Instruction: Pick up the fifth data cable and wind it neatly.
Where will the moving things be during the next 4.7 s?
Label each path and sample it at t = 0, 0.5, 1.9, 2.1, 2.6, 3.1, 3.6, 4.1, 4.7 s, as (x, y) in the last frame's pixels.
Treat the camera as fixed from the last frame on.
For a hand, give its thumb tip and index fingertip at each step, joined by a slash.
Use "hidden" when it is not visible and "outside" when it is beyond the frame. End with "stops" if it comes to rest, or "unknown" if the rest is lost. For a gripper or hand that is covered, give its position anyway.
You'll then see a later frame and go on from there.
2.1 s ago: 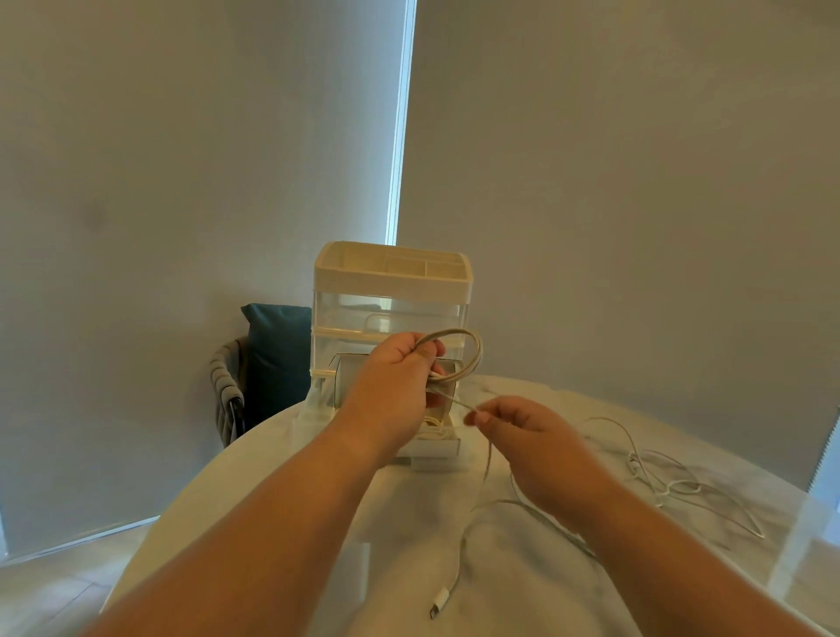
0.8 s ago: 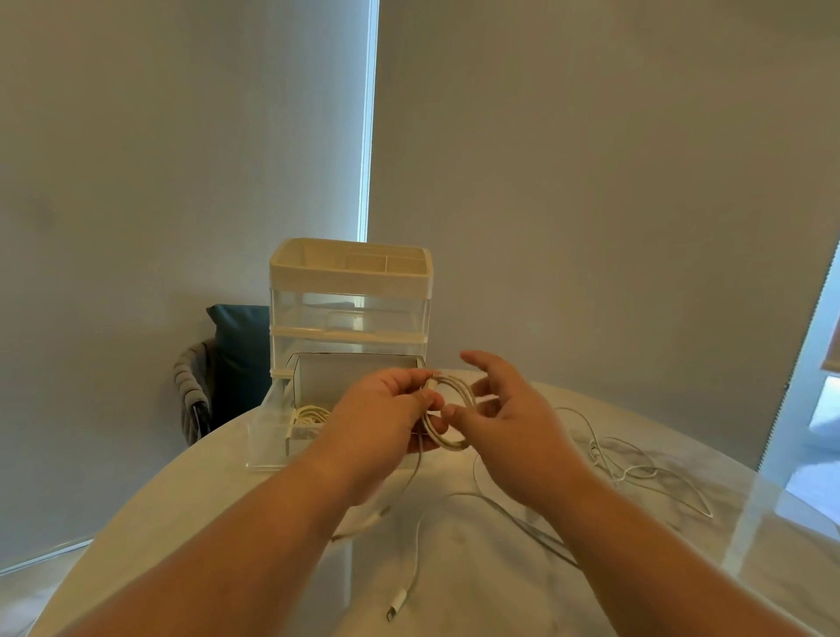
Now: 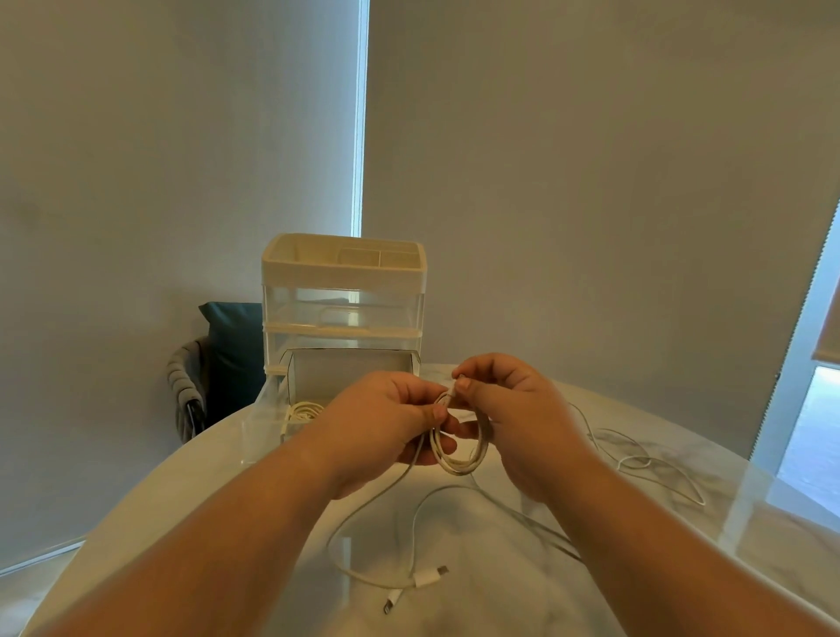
white coiled data cable: (458, 436) (411, 371) (433, 397) (446, 415) (444, 428) (447, 417) (413, 394) (410, 388) (424, 390)
left hand: (439, 406)/(462, 407) (390, 352)/(406, 347) (421, 377)/(428, 372) (440, 409)/(446, 401) (444, 427)/(458, 434) (453, 410)/(459, 413) (397, 393)/(401, 396) (385, 354)/(392, 363) (399, 350)/(404, 360)
right hand: (458, 383)/(452, 380) (428, 422)/(410, 436) (492, 378)/(474, 377) (489, 376)/(474, 373) (434, 406)/(429, 398) (481, 392)/(462, 383) (446, 413)/(430, 402) (403, 457)/(392, 461) (425, 428)/(407, 414)

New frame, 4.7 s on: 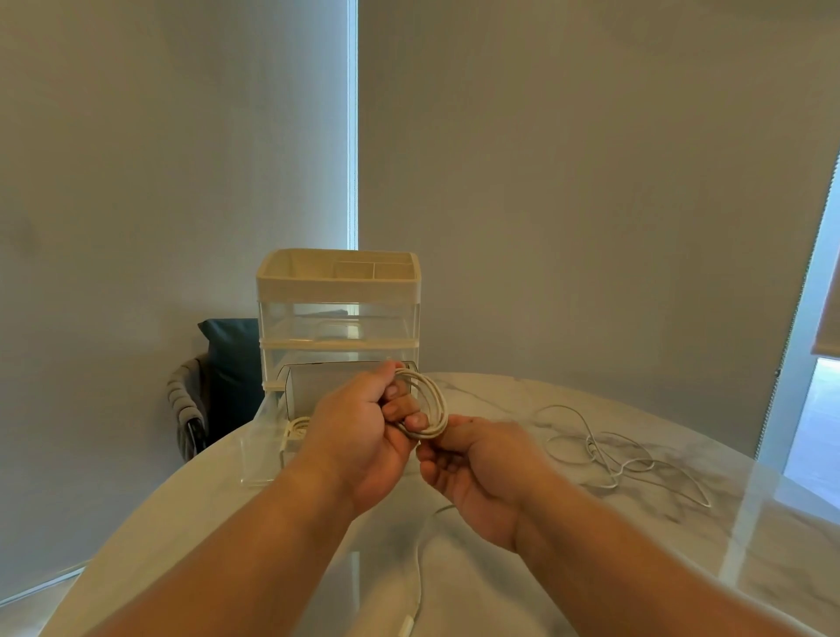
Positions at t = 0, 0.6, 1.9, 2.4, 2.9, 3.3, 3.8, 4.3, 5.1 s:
white coiled data cable: (420, 402) (425, 412) (425, 409) (432, 419) (425, 413) stops
left hand: (394, 363)/(399, 373) (403, 373)/(415, 374) (396, 369)/(402, 380) (408, 378)/(411, 388) (399, 384)/(404, 386) (400, 397)/(399, 388) (406, 395)/(419, 381) (404, 385)/(413, 382) (406, 381)/(409, 384)
right hand: (423, 440)/(404, 427) (423, 431)/(403, 418) (436, 410)/(424, 408) (448, 405)/(438, 406) (442, 401)/(444, 384) (448, 403)/(433, 402) (431, 411)/(411, 410) (436, 412)/(417, 416) (429, 406)/(426, 397)

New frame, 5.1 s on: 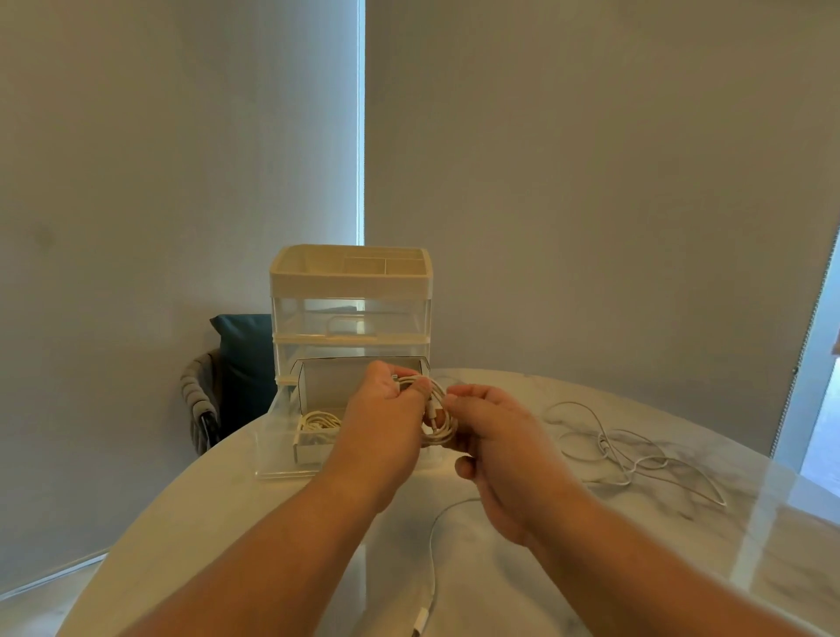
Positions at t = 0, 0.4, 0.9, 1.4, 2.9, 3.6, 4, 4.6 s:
white coiled data cable: (433, 410) (436, 415) (436, 404) (463, 406) (443, 462) (436, 449) (434, 416) (439, 422)
left hand: (420, 376)/(422, 379) (419, 386)/(426, 389) (407, 384)/(418, 380) (448, 397)/(447, 390) (434, 397)/(444, 424) (417, 438)/(437, 436) (413, 379)/(427, 394) (420, 397)/(437, 398)
right hand: (443, 401)/(439, 392) (442, 406)/(439, 389) (457, 387)/(445, 385) (481, 388)/(481, 371) (444, 412)/(430, 393) (456, 441)/(432, 436) (444, 439)/(442, 400) (458, 433)/(452, 401)

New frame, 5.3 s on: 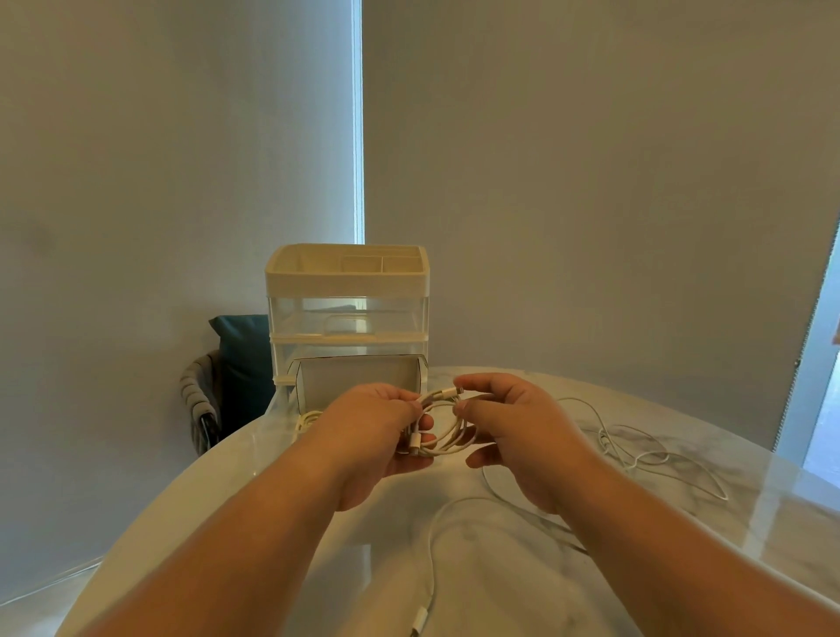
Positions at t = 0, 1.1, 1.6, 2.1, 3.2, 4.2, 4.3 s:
white coiled data cable: (444, 422) (440, 415) (426, 436) (424, 433) (415, 412) (441, 412) (447, 422)
left hand: (415, 411)/(429, 411) (411, 404)/(426, 405) (404, 419)/(413, 419) (402, 422)/(410, 423) (384, 409)/(406, 394) (416, 404)/(431, 388) (426, 415)/(445, 401)
right hand: (457, 408)/(450, 384) (476, 387)/(470, 385) (440, 464)/(431, 388) (439, 421)/(442, 399) (495, 428)/(476, 420) (480, 419)/(472, 404) (479, 412)/(467, 400)

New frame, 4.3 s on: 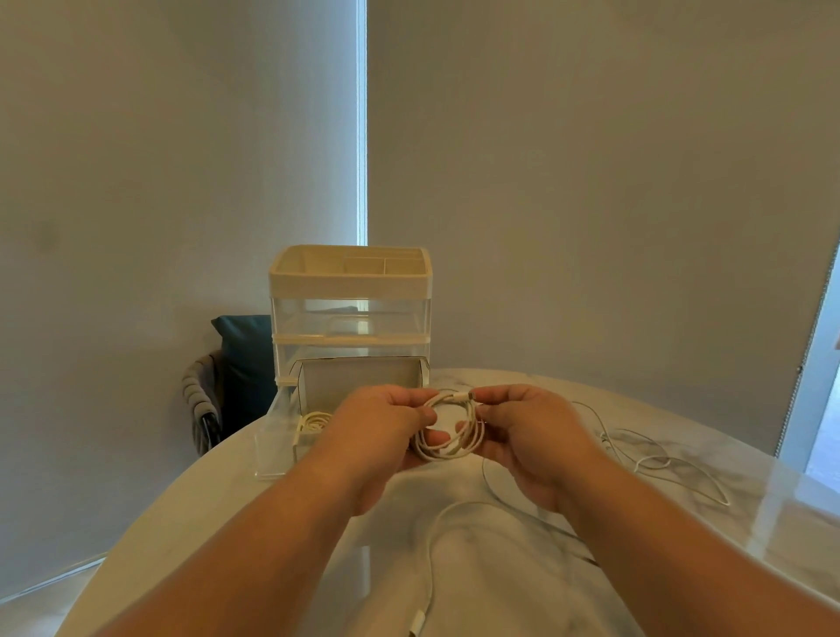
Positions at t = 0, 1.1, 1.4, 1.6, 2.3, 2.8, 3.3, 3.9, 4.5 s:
white coiled data cable: (449, 424) (450, 439) (447, 418) (455, 428) (461, 425) (466, 422) (451, 422) (441, 424) (465, 410)
left hand: (428, 417)/(446, 403) (438, 408)/(444, 421) (428, 390)/(430, 418) (441, 398)/(443, 426) (433, 430)/(456, 445) (444, 422)/(454, 430) (461, 409)/(466, 417) (450, 424)/(452, 418) (436, 400)/(449, 426)
right hand: (480, 415)/(468, 402) (461, 405)/(437, 393) (452, 419)/(434, 399) (462, 392)/(441, 386) (476, 394)/(454, 397) (481, 392)/(457, 392) (463, 388)/(440, 387) (460, 396)/(434, 395) (475, 385)/(453, 382)

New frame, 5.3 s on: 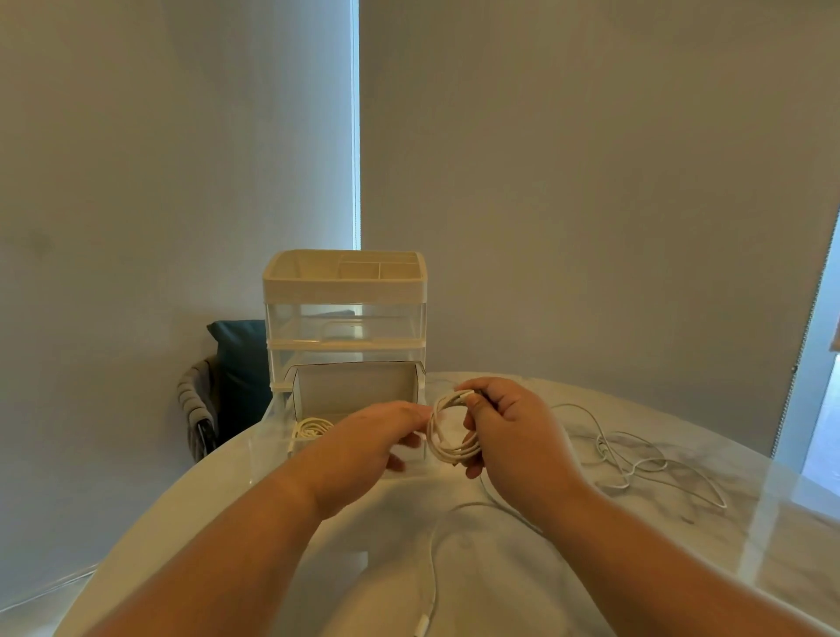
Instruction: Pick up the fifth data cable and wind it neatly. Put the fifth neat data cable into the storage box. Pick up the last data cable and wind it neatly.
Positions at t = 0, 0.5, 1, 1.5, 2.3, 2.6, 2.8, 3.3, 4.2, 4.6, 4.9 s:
white coiled data cable: (455, 427) (438, 430) (432, 433) (423, 442) (370, 410) (367, 422) (372, 422) (384, 428) stops
long loose white data cable: (529, 524) (529, 524) (529, 524) (529, 524) (529, 524) (529, 524) (529, 524) (529, 524) (529, 524) (572, 510) (575, 511)
left hand: (423, 423)/(449, 416) (418, 413)/(429, 404) (411, 423)/(418, 422) (398, 439)/(411, 436) (350, 401)/(355, 381) (361, 418)/(368, 428) (364, 423)/(368, 444) (368, 421)/(374, 432) (442, 431)/(458, 407) (488, 481)/(476, 456) (492, 486)/(495, 503)
right hand: (475, 399)/(449, 400) (456, 418)/(445, 387) (433, 464)/(437, 405) (420, 466)/(421, 421) (375, 412)/(385, 401) (378, 413)/(393, 427) (390, 418)/(398, 447) (413, 406)/(404, 428) (542, 488)/(530, 468) (577, 492)/(562, 505) (584, 465)/(572, 475)

